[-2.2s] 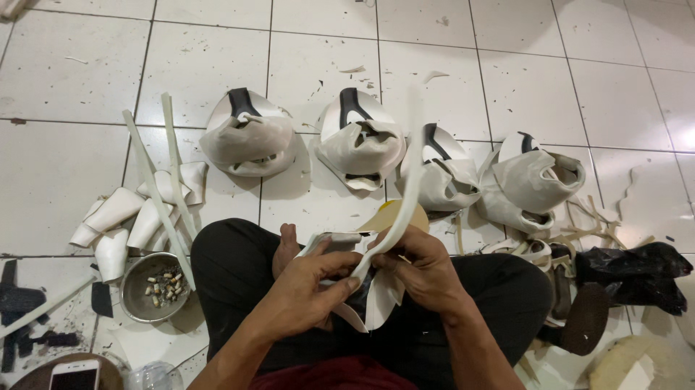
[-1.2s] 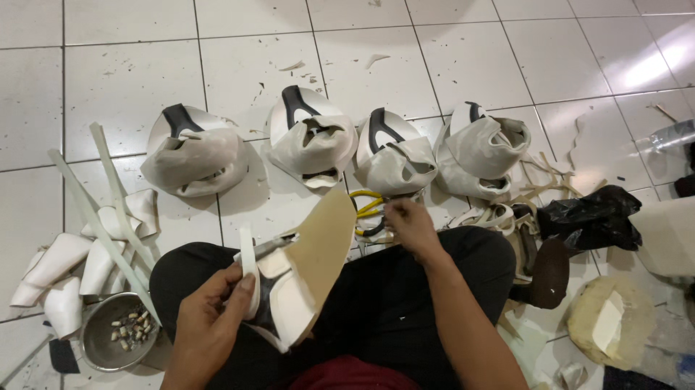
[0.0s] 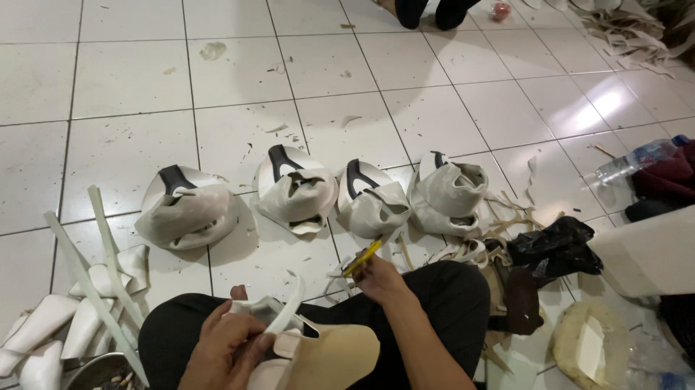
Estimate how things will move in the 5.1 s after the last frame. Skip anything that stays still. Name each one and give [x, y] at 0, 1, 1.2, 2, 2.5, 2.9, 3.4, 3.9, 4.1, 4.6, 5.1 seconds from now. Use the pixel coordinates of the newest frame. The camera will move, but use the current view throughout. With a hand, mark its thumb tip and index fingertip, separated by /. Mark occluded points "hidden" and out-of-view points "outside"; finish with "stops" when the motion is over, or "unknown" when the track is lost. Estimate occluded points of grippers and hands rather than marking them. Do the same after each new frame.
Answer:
white shoe upper with black trim: [304, 352] [322, 292] [321, 299] [253, 297] [262, 304] [260, 303] [261, 302] [257, 301] [250, 301] stops
yellow-handled scissors: [356, 263] [388, 279] [396, 267] [343, 314] [341, 305] [336, 301] [334, 299] [346, 293] [345, 294] [346, 300] [349, 301]
long white foam strip: [289, 308] [333, 247] [326, 259] [249, 255] [258, 259] [259, 258] [260, 259] [295, 246] [300, 256] [296, 260] [301, 262]
left hand: [269, 344]/[265, 340] [339, 299]/[339, 283] [255, 305]/[242, 293] [232, 307]/[241, 293] [243, 313]/[248, 294] [242, 304]/[248, 289] [250, 305]/[254, 285] [253, 330]/[252, 311] [244, 311]/[254, 301] [248, 323]/[253, 311] [249, 315]/[257, 304]
right hand: [364, 259]/[365, 260] [341, 312]/[368, 301] [348, 292]/[372, 286] [342, 344]/[367, 332] [339, 331]/[364, 322] [335, 327]/[360, 316] [341, 324]/[358, 315] [343, 324]/[365, 311] [343, 327]/[368, 312] [347, 331]/[377, 313] [349, 333]/[374, 313]

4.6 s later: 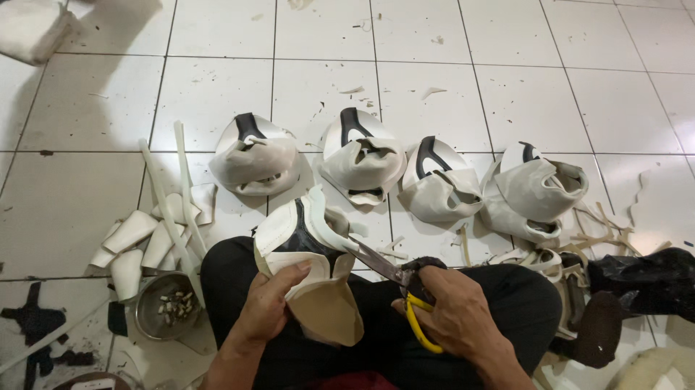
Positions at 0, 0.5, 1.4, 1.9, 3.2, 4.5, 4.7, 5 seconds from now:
white shoe upper with black trim: [307, 260] [307, 264] [306, 268] [311, 253] [360, 252] [389, 275] [365, 262] [342, 255]
yellow-handled scissors: [404, 282] [406, 283] [399, 240] [381, 245] [406, 238] stops
long white foam strip: [358, 230] [363, 234] [365, 241] [369, 222] [397, 200] [451, 236] [416, 230] [409, 228]
left hand: [303, 280]/[309, 270] [306, 273]/[314, 264] [300, 268]/[308, 254] [315, 271]/[322, 257] [337, 281]/[337, 250] [366, 290]/[370, 279] [285, 252]/[348, 228] [340, 290]/[336, 248]
right hand: [397, 312]/[433, 303] [399, 315]/[429, 302] [398, 260]/[416, 262] [398, 230]/[393, 232] [402, 294]/[394, 277] [433, 302]/[432, 286] [399, 314]/[394, 300] [429, 262]/[439, 257]

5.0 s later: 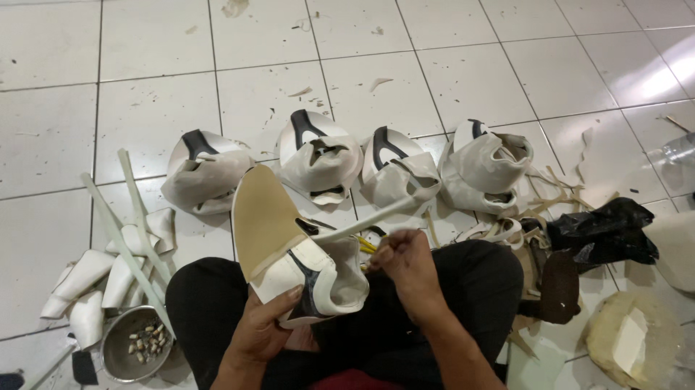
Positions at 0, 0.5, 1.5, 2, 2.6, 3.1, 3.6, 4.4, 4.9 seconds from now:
white shoe upper with black trim: [299, 260] [254, 256] [281, 250] [308, 264] [308, 268] [309, 275] [340, 296] [332, 282] [332, 316]
long white foam strip: [371, 220] [427, 192] [377, 225] stops
left hand: [300, 297]/[293, 254] [247, 282]/[245, 253] [305, 278]/[299, 253] [313, 286]/[307, 250] [300, 273]/[301, 252] [286, 268]/[302, 245] [287, 301]/[280, 272] [306, 304]/[325, 254] [310, 277]/[306, 293]
right hand: [383, 253]/[395, 245] [468, 185]/[466, 187] [317, 272]/[328, 277] [338, 259]/[346, 263] [356, 269]/[363, 273] [361, 289]/[356, 278] [405, 285]/[380, 267] [378, 301]/[352, 270] [365, 305]/[365, 316]

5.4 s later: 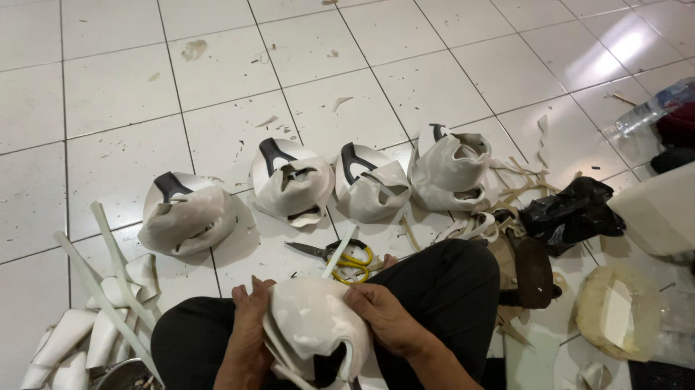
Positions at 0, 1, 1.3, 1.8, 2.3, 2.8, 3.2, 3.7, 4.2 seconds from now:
white shoe upper with black trim: [317, 330] [331, 313] [322, 319] [332, 337] [361, 218] [376, 153] stops
white shoe upper with black trim: [371, 184] [371, 184] [371, 184] [371, 184] [371, 184] [371, 184] [369, 186] [399, 205] [353, 306]
left hand: [267, 285]/[263, 292] [273, 290]/[255, 293] [235, 280]/[280, 268] [259, 288]/[311, 297] [246, 277]/[310, 269] [296, 277]/[323, 276] [295, 271]/[322, 270] [305, 282]/[319, 274] [252, 286]/[282, 310]
right hand: [349, 299]/[345, 314] [392, 255]/[359, 259] [375, 266]/[363, 261] [370, 292]/[354, 279] [397, 201]/[392, 198] [377, 192]/[381, 185] [389, 191]/[385, 187] [409, 176]/[407, 182] [362, 267]/[344, 257]

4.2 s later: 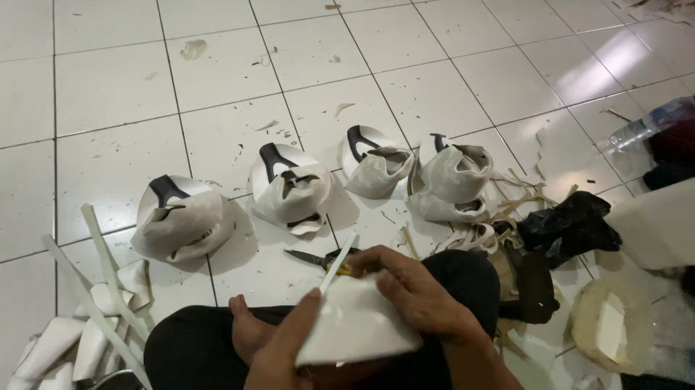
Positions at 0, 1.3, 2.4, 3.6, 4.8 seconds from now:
white shoe upper with black trim: [356, 323] [340, 357] [316, 300] [235, 342] [249, 349]
long white foam strip: [338, 263] [338, 263] hidden [364, 238] [268, 311]
left hand: [253, 300]/[282, 324] [301, 326]/[299, 318] [289, 316]/[288, 297] [212, 357]/[216, 339] [240, 354]/[232, 352]
right hand: [374, 290]/[353, 278] [378, 320]/[380, 341] [344, 282]/[329, 274] [361, 238]/[357, 235] [333, 281]/[332, 277]

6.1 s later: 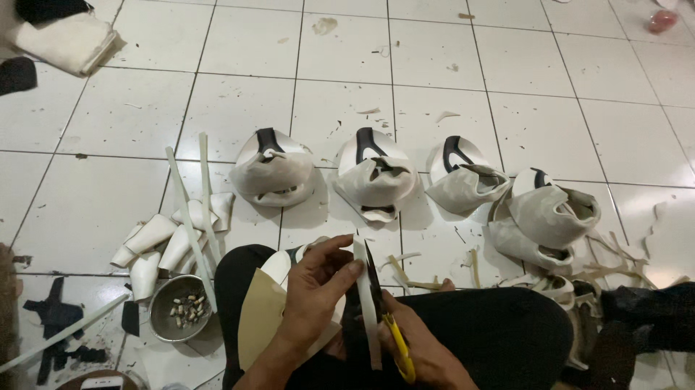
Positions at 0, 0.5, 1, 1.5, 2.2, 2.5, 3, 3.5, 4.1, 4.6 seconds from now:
white shoe upper with black trim: [277, 303] [277, 303] [277, 303] [277, 303] [287, 296] [300, 298] [360, 329] stops
yellow-handled scissors: [386, 316] [388, 308] [378, 258] [367, 250] [380, 247] stops
long white foam strip: [367, 298] [364, 302] [369, 296] [392, 272] [425, 279] [438, 278] [459, 263] [449, 264] [455, 264] [482, 280]
left hand: [360, 272]/[355, 245] [362, 273]/[357, 249] [341, 265]/[340, 241] [342, 278]/[339, 274] [331, 290]/[321, 263] [331, 295]/[325, 291] [372, 316]/[381, 284] [372, 316]/[381, 285] [369, 293]/[379, 290] [370, 296]/[383, 293]
right hand: [369, 321]/[355, 305] [377, 317]/[378, 321] [379, 277]/[394, 278] [369, 304]/[367, 278] [400, 297]/[402, 283] [403, 300]/[410, 286] [391, 291]/[394, 279] [388, 293]/[391, 280] [379, 292]/[382, 283] [394, 297]/[392, 288]

